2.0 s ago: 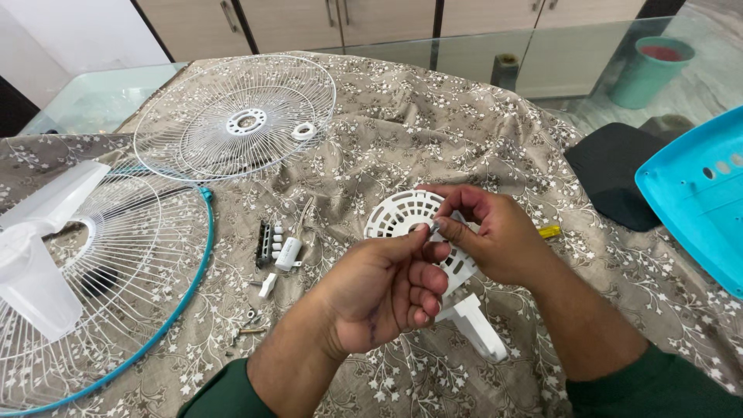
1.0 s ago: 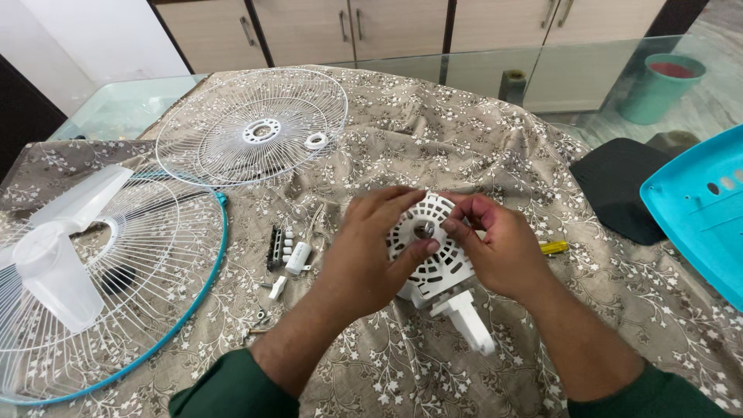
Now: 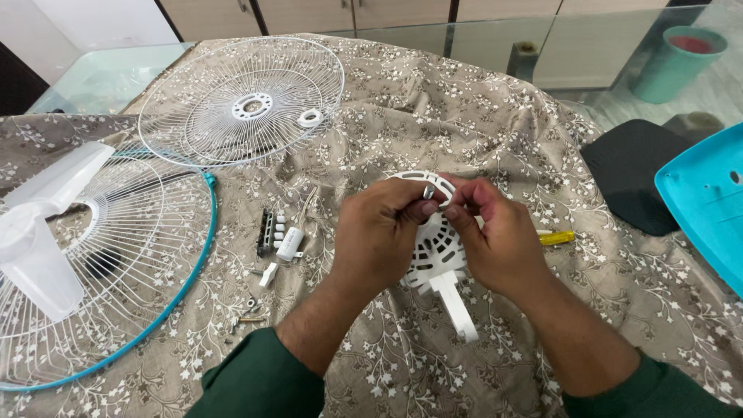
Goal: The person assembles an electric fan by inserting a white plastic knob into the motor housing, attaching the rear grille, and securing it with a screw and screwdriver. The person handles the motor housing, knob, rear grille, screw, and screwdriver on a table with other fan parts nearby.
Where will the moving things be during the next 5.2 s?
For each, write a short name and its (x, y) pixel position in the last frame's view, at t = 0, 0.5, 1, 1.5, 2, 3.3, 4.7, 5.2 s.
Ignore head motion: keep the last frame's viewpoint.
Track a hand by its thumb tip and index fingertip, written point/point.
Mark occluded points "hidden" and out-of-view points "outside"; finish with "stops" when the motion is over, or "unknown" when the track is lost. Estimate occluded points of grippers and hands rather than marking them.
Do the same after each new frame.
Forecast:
left hand: (433, 199)/(435, 187) (437, 206)/(434, 196) (438, 216)/(433, 202) (430, 205)/(431, 197) (431, 211)/(431, 206) (434, 204)/(434, 200) stops
right hand: (445, 206)/(454, 207) (446, 204)/(455, 203) (451, 199)/(461, 202) (448, 204)/(455, 199) (462, 209)/(473, 203) (465, 214)/(455, 203) (453, 217)/(454, 208) (460, 217)/(451, 210)

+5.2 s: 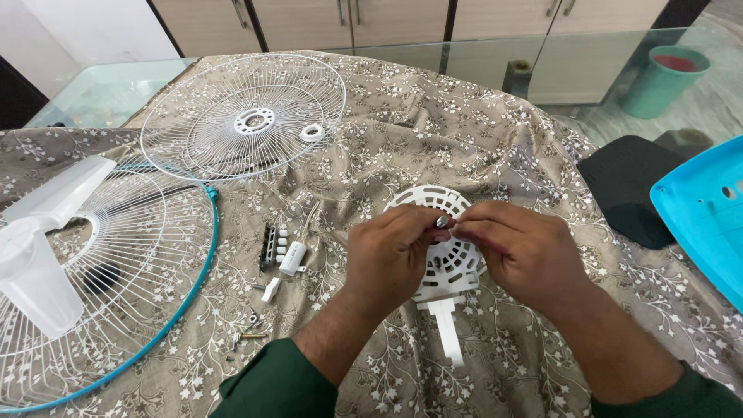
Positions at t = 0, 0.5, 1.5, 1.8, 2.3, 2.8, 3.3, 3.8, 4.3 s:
yellow-handled screwdriver: (568, 255) (568, 255) (568, 255) (568, 255) (568, 255) (529, 256) (527, 258) (566, 219) (521, 205)
right hand: (466, 234)/(458, 226) (469, 233)/(460, 223) (453, 237)/(455, 220) (446, 238)/(460, 222) (516, 223)/(518, 204) (543, 268)/(542, 241) (545, 269)/(546, 251) (571, 225)/(572, 209) (531, 204)/(539, 180)

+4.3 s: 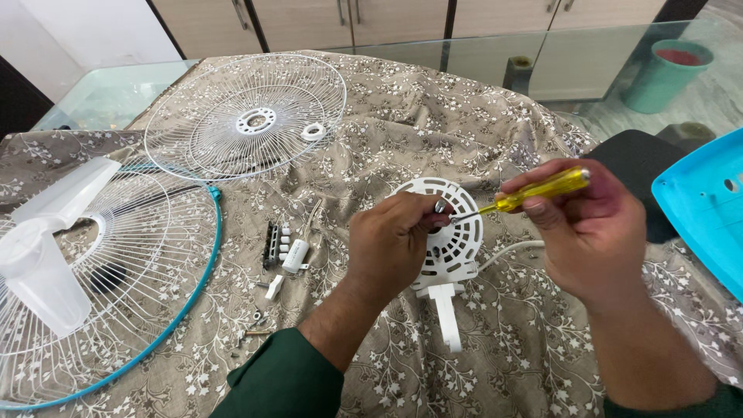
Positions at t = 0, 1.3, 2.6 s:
yellow-handled screwdriver: (519, 199) (487, 199) (482, 201)
right hand: (531, 199)/(539, 175) (473, 212)/(506, 177) (481, 214)/(498, 182)

